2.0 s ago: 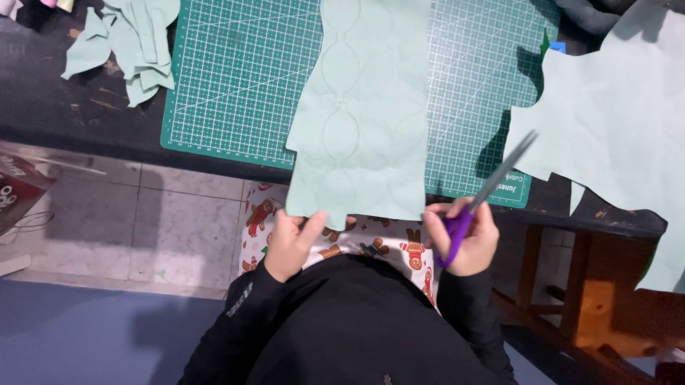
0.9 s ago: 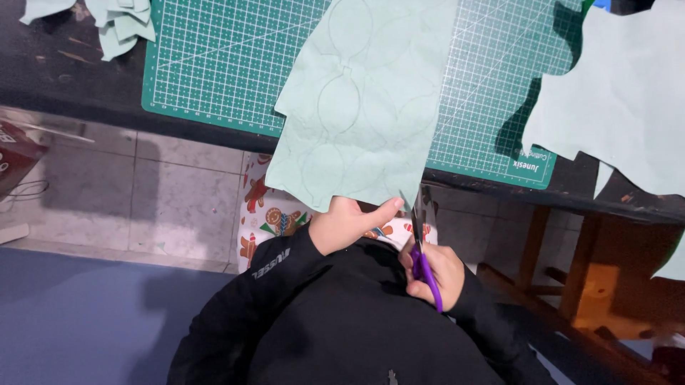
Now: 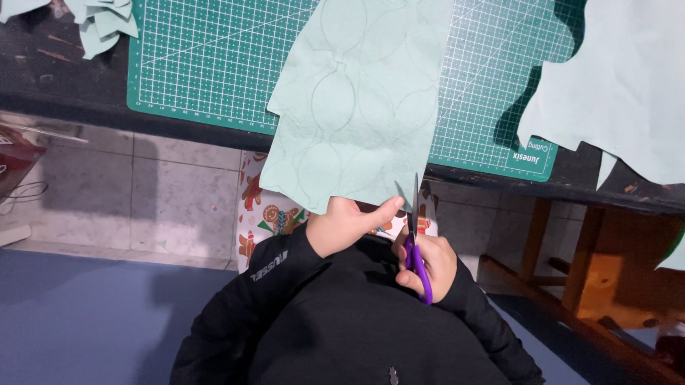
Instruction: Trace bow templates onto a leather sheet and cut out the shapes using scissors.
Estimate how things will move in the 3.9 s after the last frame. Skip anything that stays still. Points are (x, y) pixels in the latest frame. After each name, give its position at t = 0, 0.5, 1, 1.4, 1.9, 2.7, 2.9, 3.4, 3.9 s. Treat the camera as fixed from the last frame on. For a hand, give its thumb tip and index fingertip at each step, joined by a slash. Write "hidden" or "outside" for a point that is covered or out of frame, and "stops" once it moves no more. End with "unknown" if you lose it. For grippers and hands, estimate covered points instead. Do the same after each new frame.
mint green leather sheet with traced bow outlines: (369, 91) (375, 95) (375, 96) (377, 102) (378, 103) stops
left hand: (398, 206)/(395, 212) (403, 213)/(405, 203) (406, 206)/(402, 202) (411, 210)/(410, 219) (414, 209)/(413, 216) (412, 215)/(414, 208) (411, 211)/(411, 197) (406, 210)/(408, 201) (405, 210)/(401, 210)
right hand: (395, 280)/(406, 259) (398, 279)/(404, 253) (398, 278)/(403, 257) (399, 276)/(399, 252) (399, 276)/(401, 257) (408, 278)/(405, 262) (408, 277)/(405, 263) (410, 278)/(406, 257) (416, 278)/(415, 267)

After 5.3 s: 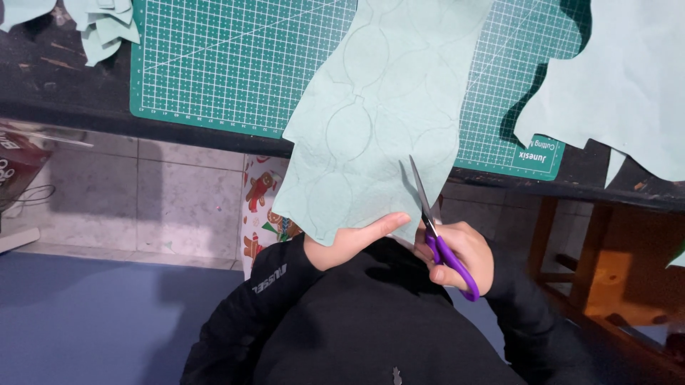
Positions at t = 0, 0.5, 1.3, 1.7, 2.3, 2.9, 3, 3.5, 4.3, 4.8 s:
mint green leather sheet with traced bow outlines: (387, 111) (393, 111) (395, 112) (393, 112) (394, 118) (385, 121) (383, 121) (392, 122) (381, 138) (374, 147)
purple-handled scissors: (431, 227) (434, 227) (430, 214) (432, 214) (429, 216) (423, 219) (422, 220) (440, 219) (424, 212) (424, 202)
left hand: (403, 222)/(403, 193) (397, 218)/(394, 184) (400, 219)/(399, 183) (399, 220)/(397, 185) (401, 225)/(400, 190) (288, 216)/(324, 187) (251, 173)/(319, 160) (369, 190)/(373, 145) (368, 207)/(367, 175) (367, 215)/(367, 186)
right hand: (434, 279)/(437, 261) (441, 280)/(447, 263) (443, 270)/(438, 249) (441, 269)/(448, 249) (432, 257)/(431, 244) (421, 258)/(408, 240) (422, 259)/(424, 254) (435, 261)/(420, 244) (417, 261)/(413, 249) (409, 259)/(400, 245)

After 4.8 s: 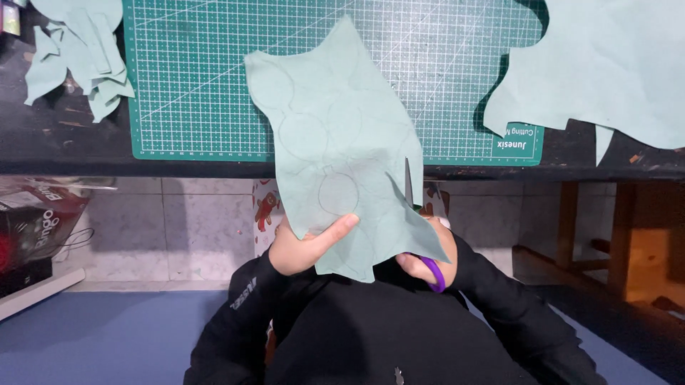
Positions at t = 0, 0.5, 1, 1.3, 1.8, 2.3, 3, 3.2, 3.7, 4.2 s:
mint green leather sheet with traced bow outlines: (348, 155) (344, 162) (344, 169) (343, 152) (338, 152) (345, 171) (340, 179) (337, 176) (341, 182) (341, 184)
purple-handled scissors: (411, 201) (412, 198) (414, 199) (411, 199) (426, 196) (421, 198) (410, 191) (412, 190) (414, 192) (412, 186)
left hand: (350, 222)/(347, 193) (353, 228)/(351, 207) (358, 239)/(357, 213) (282, 208)/(321, 174) (350, 200)/(349, 175) (348, 208)/(346, 177) (345, 213)/(341, 189) (347, 212)/(343, 191) (348, 217)/(343, 200) (348, 217)/(342, 201)
right hand: (403, 259)/(393, 247) (398, 253)/(387, 233) (402, 257)/(394, 240) (406, 254)/(405, 242) (434, 258)/(422, 245) (432, 256)/(422, 244) (406, 258)/(394, 219) (398, 249)/(390, 220) (408, 229)/(392, 219) (391, 241)/(381, 216)

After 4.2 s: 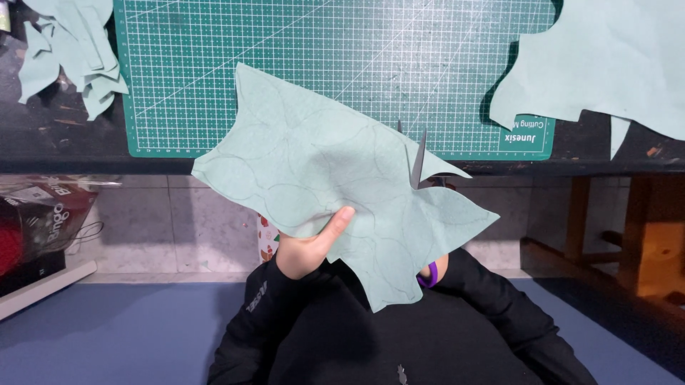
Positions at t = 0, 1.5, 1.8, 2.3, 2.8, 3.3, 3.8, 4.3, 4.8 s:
mint green leather sheet with traced bow outlines: (340, 182) (337, 181) (337, 180) (329, 173) (328, 172) stops
left hand: (347, 216)/(342, 199) (341, 217)/(338, 190) (339, 219)/(333, 191) (328, 216)/(327, 187) (325, 217)/(323, 193) (320, 215)/(321, 189) (315, 214)/(316, 187) (313, 211)/(309, 164) (313, 208)/(313, 163)
right hand: (394, 238)/(384, 212) (437, 243)/(427, 235) (419, 226)/(411, 221) (414, 214)/(406, 216) (415, 218)/(410, 219) (413, 225)/(409, 216) (411, 230)/(417, 225) (410, 242)/(429, 227) (416, 239)/(424, 226)

